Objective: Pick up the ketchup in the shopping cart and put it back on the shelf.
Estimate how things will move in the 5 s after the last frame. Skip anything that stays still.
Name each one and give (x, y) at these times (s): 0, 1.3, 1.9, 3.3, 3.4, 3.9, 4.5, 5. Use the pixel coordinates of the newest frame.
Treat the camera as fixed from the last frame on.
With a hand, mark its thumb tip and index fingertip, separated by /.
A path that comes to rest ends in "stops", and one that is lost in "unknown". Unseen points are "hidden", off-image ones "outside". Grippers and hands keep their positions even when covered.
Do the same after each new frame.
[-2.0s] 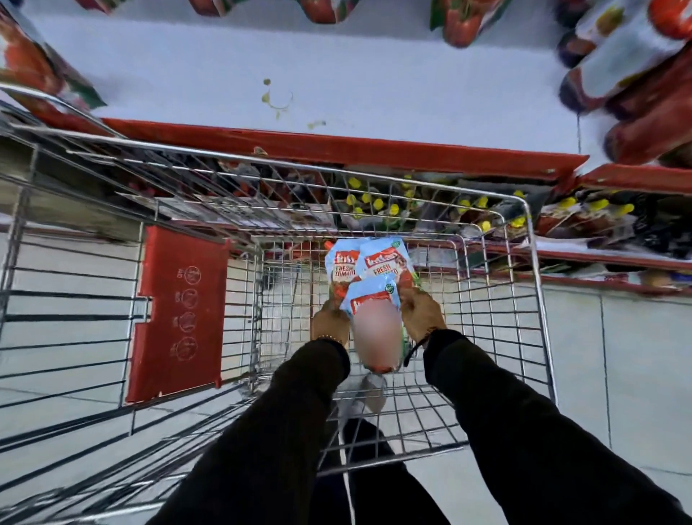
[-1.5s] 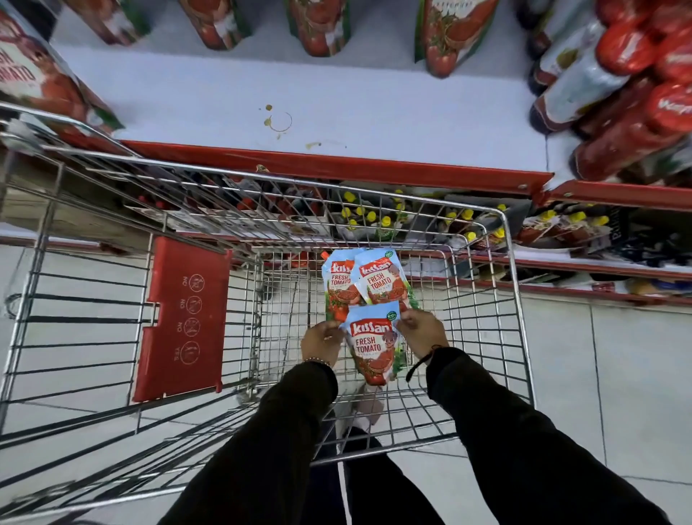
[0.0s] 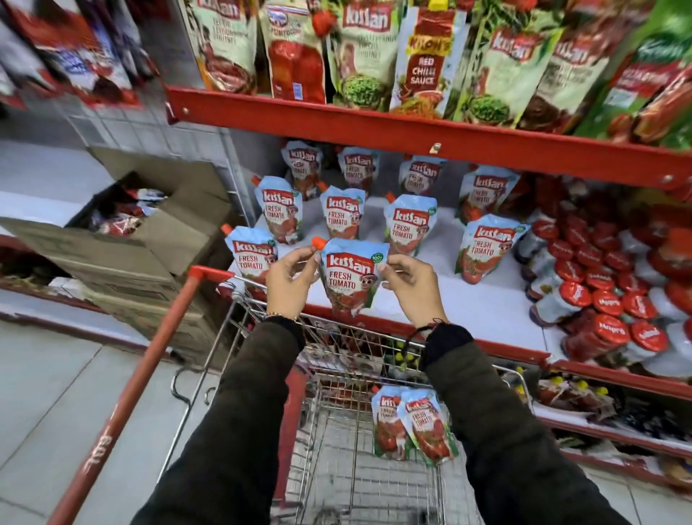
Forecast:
Kissan tomato ketchup pouch: (350, 275) (325, 274) stops
Kissan tomato ketchup pouch: (427, 424) (427, 424) (427, 424) (435, 429) (435, 428) (428, 402) (412, 323) (410, 290)
left hand: (317, 258)/(320, 254) (302, 275)/(291, 264) (376, 388)/(372, 380) (413, 416)/(408, 414) (413, 415)/(409, 414) (402, 386)/(398, 380) (385, 302)/(383, 295) (386, 271)/(388, 271)
right hand: (380, 266)/(377, 266) (367, 287)/(369, 281) (413, 403)/(415, 400) (456, 420)/(452, 420) (457, 421)/(453, 420) (459, 400)/(457, 394) (446, 321)/(444, 317) (440, 294)/(439, 291)

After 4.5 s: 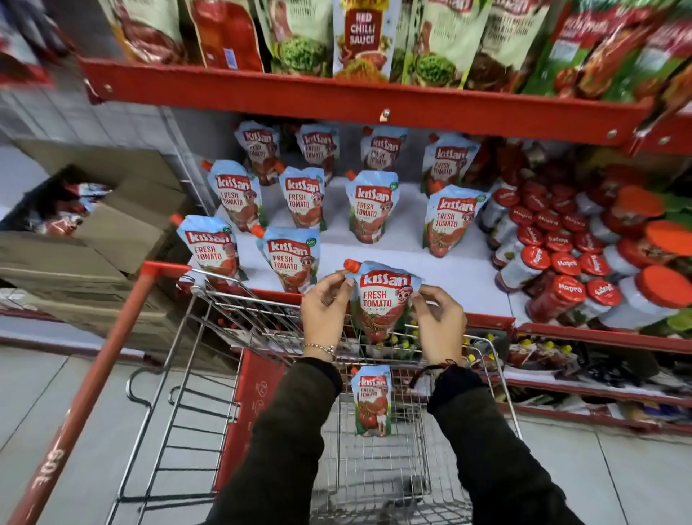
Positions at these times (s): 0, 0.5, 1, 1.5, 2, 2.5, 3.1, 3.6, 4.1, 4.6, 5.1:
Kissan tomato ketchup pouch: (379, 301) (377, 267) stops
Kissan tomato ketchup pouch: (372, 401) (372, 401) (372, 401) (372, 401) (372, 401) (372, 401) (373, 400) (384, 403) (409, 388) (447, 332) (469, 276)
left hand: (350, 281)/(348, 275) (350, 250)/(353, 250) (347, 254)/(350, 250) (345, 264)/(341, 249) (354, 316)/(353, 306) (354, 390)/(353, 388) (352, 395)/(354, 397) (359, 398)/(359, 400) (380, 379)/(379, 379) (415, 325)/(417, 321) (439, 267)/(440, 265)
right hand: (412, 295)/(409, 291) (406, 269)/(404, 266) (401, 271)/(399, 271) (398, 276)/(399, 270) (393, 332)/(393, 320) (392, 391)/(392, 388) (390, 389)/(392, 390) (400, 396)/(398, 394) (434, 385)/(434, 378) (478, 331)/(479, 322) (498, 277)/(500, 270)

